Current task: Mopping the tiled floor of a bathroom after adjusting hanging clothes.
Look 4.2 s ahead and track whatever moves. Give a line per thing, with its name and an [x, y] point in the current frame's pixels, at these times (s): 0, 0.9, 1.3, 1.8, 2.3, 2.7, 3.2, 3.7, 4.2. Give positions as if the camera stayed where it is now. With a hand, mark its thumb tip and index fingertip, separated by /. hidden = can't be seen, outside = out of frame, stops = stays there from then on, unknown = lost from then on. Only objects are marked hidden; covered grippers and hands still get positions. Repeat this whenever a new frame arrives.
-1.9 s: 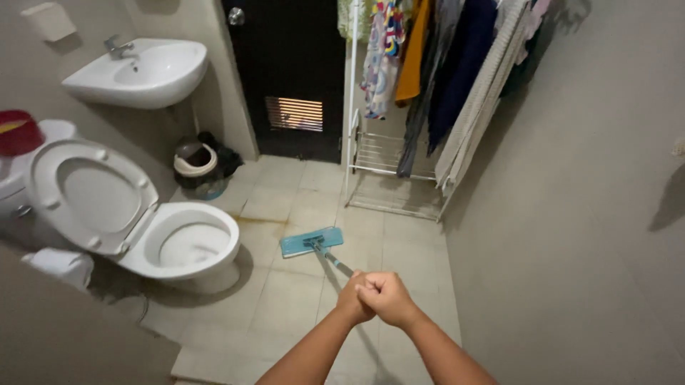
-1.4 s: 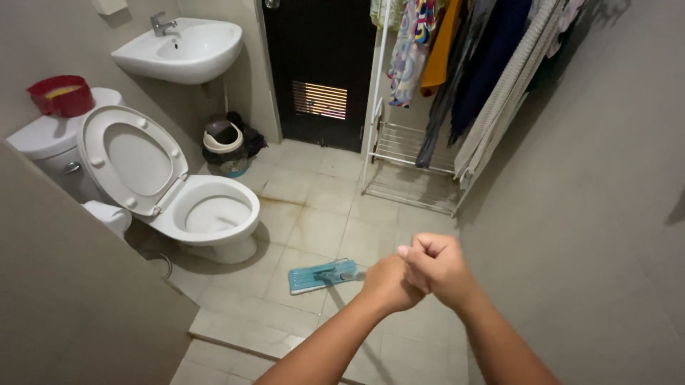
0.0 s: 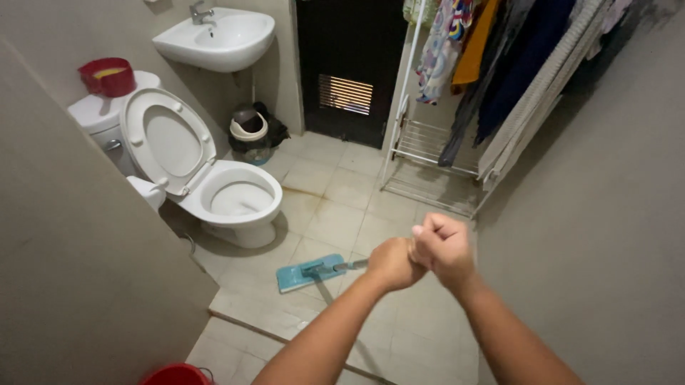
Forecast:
teal flat mop: [318, 271] [313, 299] [288, 293] [255, 291] [259, 316] [286, 266] [292, 252] [291, 287] [298, 241]
left hand: [424, 261]/[416, 263] [427, 267]/[416, 274] [391, 276]/[386, 278] [350, 288]/[347, 285] [369, 262]/[368, 240] [345, 261]/[344, 248] [371, 260]/[371, 247] [375, 255]/[376, 244] [351, 288]/[347, 278]
right hand: [418, 230]/[432, 244] [403, 234]/[424, 252] [372, 253]/[391, 265] [331, 274]/[344, 287] [321, 233]/[344, 241] [311, 247]/[328, 255] [343, 241]/[350, 248] [332, 226]/[352, 242] [317, 276]/[331, 281]

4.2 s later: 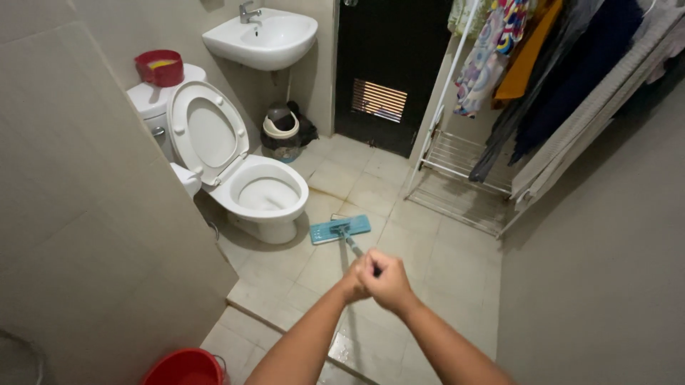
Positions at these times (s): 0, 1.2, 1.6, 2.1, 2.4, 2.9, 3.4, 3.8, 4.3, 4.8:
teal flat mop: [342, 231] [298, 263] [306, 264] [385, 263] [393, 249] [373, 206] [340, 180] [333, 165] [353, 152] [383, 118]
left hand: [389, 283]/[385, 273] [379, 248]/[375, 243] [401, 260]/[395, 260] [474, 262]/[467, 262] [478, 258]/[469, 259] [414, 237]/[417, 231] [372, 224]/[373, 220] [363, 231]/[363, 229] [383, 205]/[385, 202] [404, 175]/[404, 172]
right hand: [362, 267]/[375, 273] [365, 243]/[379, 251] [390, 242]/[402, 259] [463, 235]/[475, 255] [476, 231]/[488, 252] [404, 225]/[407, 235] [356, 211]/[361, 219] [346, 215]/[353, 223] [363, 185]/[373, 191] [393, 155]/[400, 157]

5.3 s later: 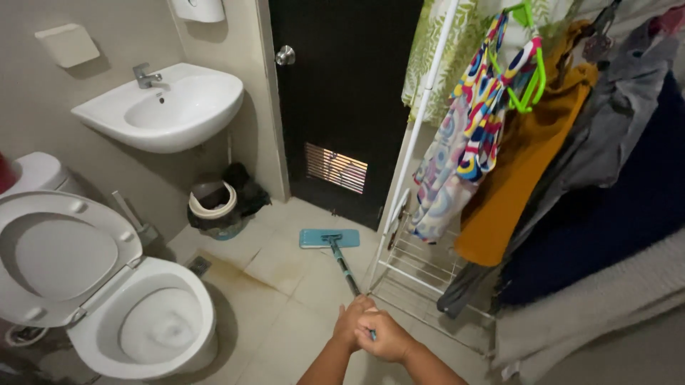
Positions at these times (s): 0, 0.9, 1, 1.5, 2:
teal flat mop: [333, 242] [323, 209] [317, 203] [301, 187] [311, 194]
left hand: [376, 326]/[374, 310] [364, 270]/[361, 257] [358, 262]/[355, 254] [329, 227]/[331, 218] [339, 231]/[339, 221]
right hand: [358, 332]/[370, 334] [349, 273]/[361, 272] [342, 264]/[353, 262] [316, 219]/[326, 218] [327, 216]/[335, 216]

